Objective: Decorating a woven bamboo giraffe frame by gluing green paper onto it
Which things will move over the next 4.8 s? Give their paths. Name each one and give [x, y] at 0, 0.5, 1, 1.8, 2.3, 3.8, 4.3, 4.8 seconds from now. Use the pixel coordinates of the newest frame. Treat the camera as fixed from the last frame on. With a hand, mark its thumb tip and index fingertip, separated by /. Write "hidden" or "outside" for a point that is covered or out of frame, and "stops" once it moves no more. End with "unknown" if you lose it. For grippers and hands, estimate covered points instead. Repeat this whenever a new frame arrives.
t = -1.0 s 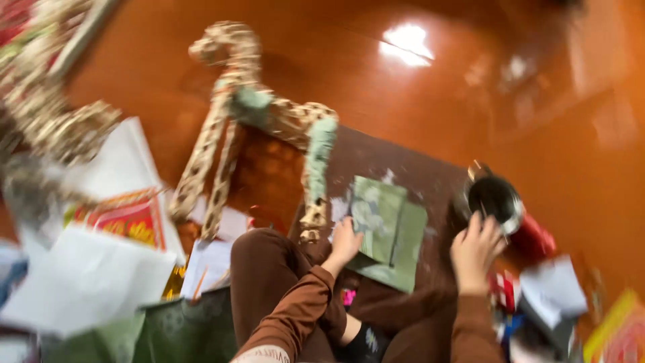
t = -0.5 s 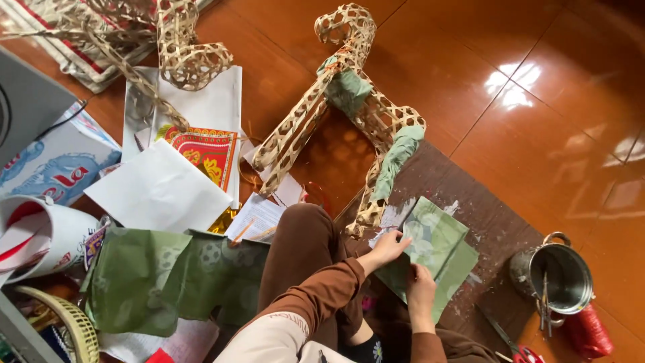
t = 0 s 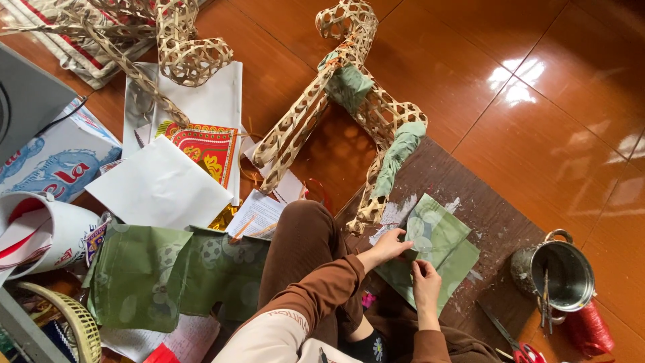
woven bamboo giraffe frame with green patches: [367, 103] [367, 103] [367, 103] [367, 103] [367, 103] [386, 90] [453, 97] [437, 152]
green paper sheet: [433, 232] [440, 231] [439, 231] [514, 272] [502, 269] [559, 326] [528, 344] [408, 198]
left hand: [412, 244]/[405, 233] [419, 245]/[410, 235] [407, 254]/[412, 236] [392, 256]/[397, 251] [404, 263]/[412, 255] [295, 102]/[285, 95] [428, 124]/[427, 128] [407, 200]/[402, 190]
right hand: [415, 263]/[413, 261] [422, 258]/[414, 260] [416, 258]/[412, 255] [600, 330]/[585, 325] [464, 284]/[497, 278] [566, 362]/[584, 349] [530, 357]/[549, 335] [432, 189]/[458, 172]

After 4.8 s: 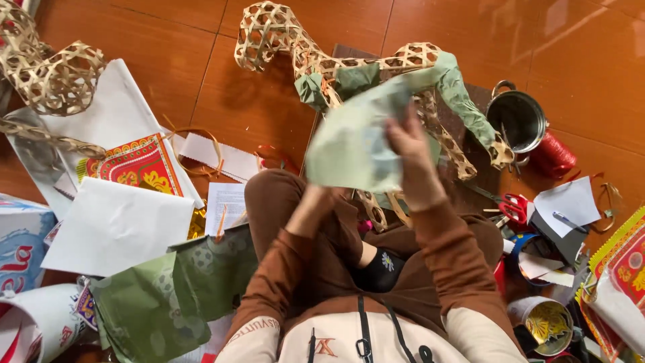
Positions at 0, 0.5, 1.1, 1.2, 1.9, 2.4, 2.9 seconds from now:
woven bamboo giraffe frame with green patches: [369, 75] [385, 83] stops
green paper sheet: [361, 141] [346, 130] [354, 136] [358, 138] [352, 146] [345, 143] [348, 127]
left hand: [362, 139]/[353, 129] [326, 111]/[318, 79] [344, 106]/[347, 88] [349, 107]/[350, 87] [348, 107]/[350, 85] [328, 105]/[321, 91] [347, 117]/[328, 98]
right hand: [379, 123]/[396, 91] [358, 152]/[382, 121] [363, 151]/[395, 123] [358, 153]/[393, 126] [343, 128]/[355, 110] [339, 123]/[347, 117] [361, 142]/[362, 139]

